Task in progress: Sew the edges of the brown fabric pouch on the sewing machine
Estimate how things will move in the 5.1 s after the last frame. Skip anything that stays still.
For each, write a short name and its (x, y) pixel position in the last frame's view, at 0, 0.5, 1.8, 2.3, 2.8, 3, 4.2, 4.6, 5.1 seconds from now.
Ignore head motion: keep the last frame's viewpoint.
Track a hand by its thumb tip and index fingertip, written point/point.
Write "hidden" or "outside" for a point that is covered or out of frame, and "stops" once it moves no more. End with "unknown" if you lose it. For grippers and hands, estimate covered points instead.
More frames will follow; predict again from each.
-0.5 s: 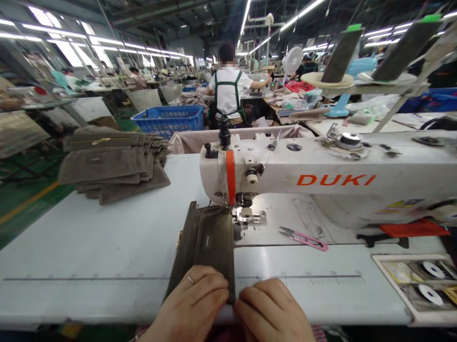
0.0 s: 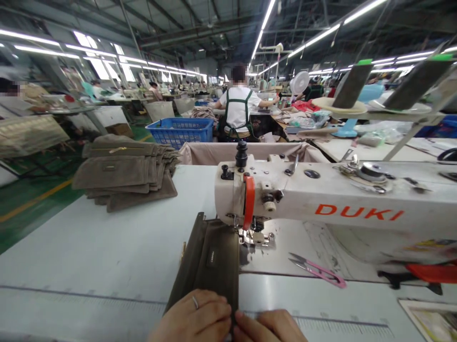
brown fabric pouch: (209, 266) (211, 242) (211, 209) (200, 216) (195, 261) (195, 265) (201, 223) stops
left hand: (228, 331)/(233, 326) (229, 288)/(238, 288) (230, 231)/(234, 237) (230, 238)/(235, 239) (226, 303)/(236, 283) (230, 295)/(240, 280) (231, 249)/(238, 242) (231, 246)/(235, 246) (234, 243)/(238, 244)

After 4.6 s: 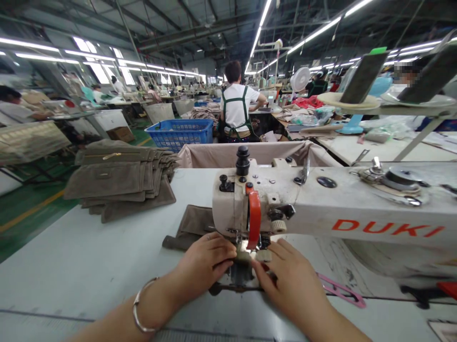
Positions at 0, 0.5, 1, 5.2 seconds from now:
left hand: (233, 259)/(238, 258) (237, 253)/(241, 254) (236, 249)/(241, 249) outside/(203, 314)
right hand: (258, 260)/(259, 269) (253, 262)/(248, 266) (255, 255)/(243, 253) outside

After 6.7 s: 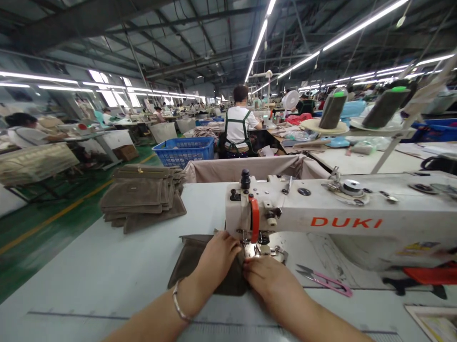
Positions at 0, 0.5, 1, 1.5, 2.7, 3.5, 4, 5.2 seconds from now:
brown fabric pouch: (207, 264) (207, 263) (210, 265) (209, 263) (211, 262) (213, 247) (213, 249) (213, 236)
left hand: (239, 246)/(243, 245) (239, 256)/(247, 256) (237, 256)/(250, 255) (239, 258)/(249, 254) (239, 286)/(254, 276) (240, 276)/(249, 276) (243, 273)/(248, 280) (245, 262)/(249, 264)
right hand: (250, 278)/(242, 278) (250, 282)/(240, 280) (253, 285)/(242, 286) (252, 285)/(241, 285) (256, 299)/(246, 302) (258, 292)/(246, 287) (262, 289)/(249, 285) (260, 281)/(246, 266)

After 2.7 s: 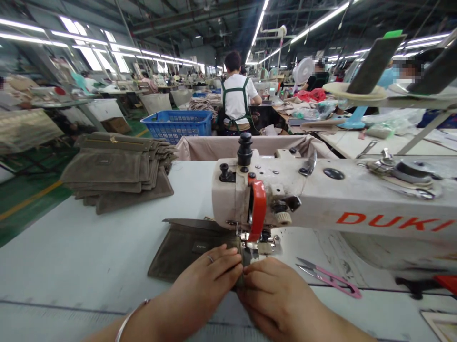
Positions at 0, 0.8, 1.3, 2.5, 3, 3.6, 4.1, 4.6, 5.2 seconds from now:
brown fabric pouch: (196, 253) (199, 235) (200, 237) (200, 223) (200, 213) (204, 295) (214, 293) (213, 291) (212, 280)
left hand: (227, 279)/(246, 269) (230, 268)/(240, 268) (233, 267)/(239, 273) (236, 254)/(241, 256) (232, 235)/(237, 239) (223, 250)/(235, 252) (226, 256)/(245, 254) (234, 263)/(245, 257) (204, 264)/(195, 237)
right hand: (247, 298)/(234, 301) (250, 290)/(235, 284) (254, 285)/(240, 280) (252, 276)/(237, 258) (250, 265)/(240, 245) (250, 271)/(235, 251) (254, 275)/(238, 255) (251, 280)/(236, 262) (251, 284)/(241, 281)

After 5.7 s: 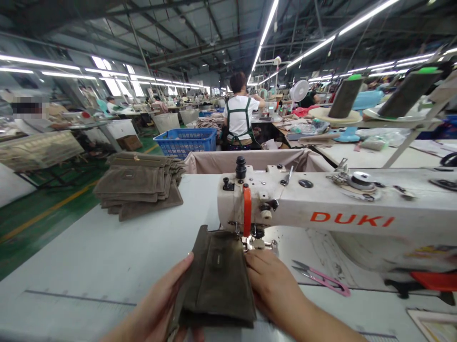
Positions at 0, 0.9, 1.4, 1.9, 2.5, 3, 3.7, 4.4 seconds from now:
brown fabric pouch: (216, 277) (217, 278) (215, 273) (216, 271) (216, 272) (216, 256) (217, 234) (215, 216)
left hand: (195, 259)/(205, 273) (208, 306)/(220, 295) (224, 327)/(236, 318) (223, 325)/(240, 318) (233, 332)/(243, 335) (234, 305)/(243, 313) (234, 263)/(240, 265) (234, 238)/(239, 243)
right hand: (244, 279)/(238, 279) (244, 340)/outside (245, 339)/(238, 337) (249, 341)/(240, 338) outside/(245, 338) (247, 322)/(240, 313) (251, 280)/(240, 273) (251, 265)/(242, 251)

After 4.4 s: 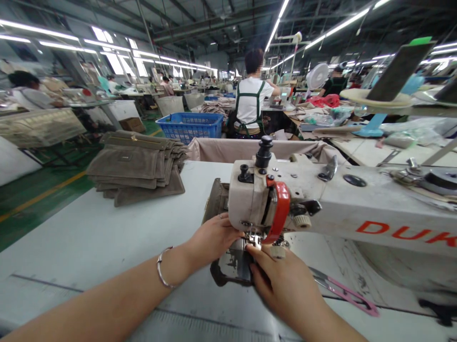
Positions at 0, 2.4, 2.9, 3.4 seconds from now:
brown fabric pouch: (220, 209) (203, 270) (197, 265) (149, 295)
left hand: (240, 234)/(245, 240) (251, 329)/(255, 275) (222, 340)/(223, 311) (166, 323)/(178, 318)

